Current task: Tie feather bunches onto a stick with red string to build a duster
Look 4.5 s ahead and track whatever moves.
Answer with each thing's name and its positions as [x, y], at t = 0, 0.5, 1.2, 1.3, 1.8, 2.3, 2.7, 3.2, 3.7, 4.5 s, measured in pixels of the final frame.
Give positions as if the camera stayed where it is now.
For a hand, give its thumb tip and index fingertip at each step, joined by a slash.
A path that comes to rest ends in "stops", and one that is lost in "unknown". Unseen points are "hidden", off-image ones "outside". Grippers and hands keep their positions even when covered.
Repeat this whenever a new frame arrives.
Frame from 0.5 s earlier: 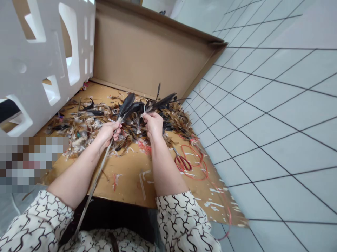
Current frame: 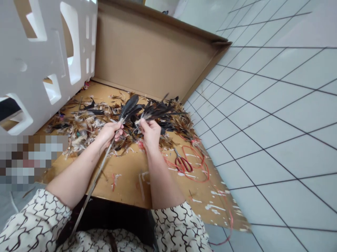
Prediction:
black and brown feather bunch: [155, 111] [139, 116] [141, 116] [141, 116] [144, 114] [143, 115] [142, 114] [140, 114] [137, 116] [144, 119]
black feather bunch: [129, 107] [135, 111] [138, 113] [139, 113] [139, 109] [144, 111] [142, 110] [143, 111] [140, 114] [142, 115]
black feather bunch: [135, 112] [140, 116] [141, 117] [142, 117] [144, 115] [137, 114] [135, 111] [137, 111] [133, 115] [136, 116]
left hand: [124, 122]/[123, 127] [131, 126]/[126, 132] [133, 126]/[127, 137] [134, 127]/[127, 137] [132, 125]/[125, 132] [135, 128]/[129, 135] [129, 127]/[131, 133] [128, 129]/[128, 135] [126, 129]/[123, 138] unknown
right hand: [139, 118]/[142, 124] [122, 124]/[127, 131] [126, 126]/[131, 132] [127, 127]/[132, 133] [126, 124]/[129, 130] [127, 124]/[131, 130] [128, 124]/[130, 130] [126, 125]/[129, 131] [123, 125]/[127, 132] [124, 127]/[129, 134]

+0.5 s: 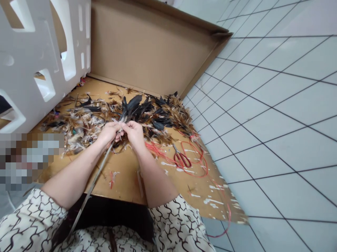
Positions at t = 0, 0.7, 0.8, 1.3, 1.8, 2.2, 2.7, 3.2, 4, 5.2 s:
thin wooden stick: [97, 177] [96, 181] [96, 181] [96, 176] [96, 176] [96, 178] [95, 179] [91, 180] hidden [77, 221]
long red string: [195, 160] [195, 160] [195, 160] [195, 160] [195, 160] [195, 160] [195, 160] [195, 160] [195, 160] [204, 174]
black and brown feather bunch: [135, 111] [137, 111] [138, 111] [139, 109] [139, 110] [138, 109] [137, 110] [134, 111] [140, 114] [130, 138]
black feather bunch: [132, 106] [135, 109] [136, 109] [136, 104] [141, 107] [139, 106] [141, 107] [137, 110] [140, 111] [130, 126]
black feather bunch: [137, 112] [138, 113] [139, 113] [142, 110] [134, 109] [132, 107] [134, 106] [130, 111] [134, 112] [123, 126]
left hand: [128, 122]/[123, 128] [130, 122]/[125, 134] [131, 123]/[124, 134] [129, 122]/[122, 129] [132, 124]/[126, 131] [127, 124]/[129, 129] [126, 125]/[126, 131] [123, 126]/[121, 135] unknown
right hand: [119, 121]/[124, 127] [123, 123]/[128, 129] [124, 123]/[129, 129] [122, 120]/[127, 127] [124, 120]/[128, 127] [124, 120]/[127, 127] [122, 122]/[126, 127] [120, 122]/[124, 129] [121, 124]/[126, 131] [191, 193]/[187, 194]

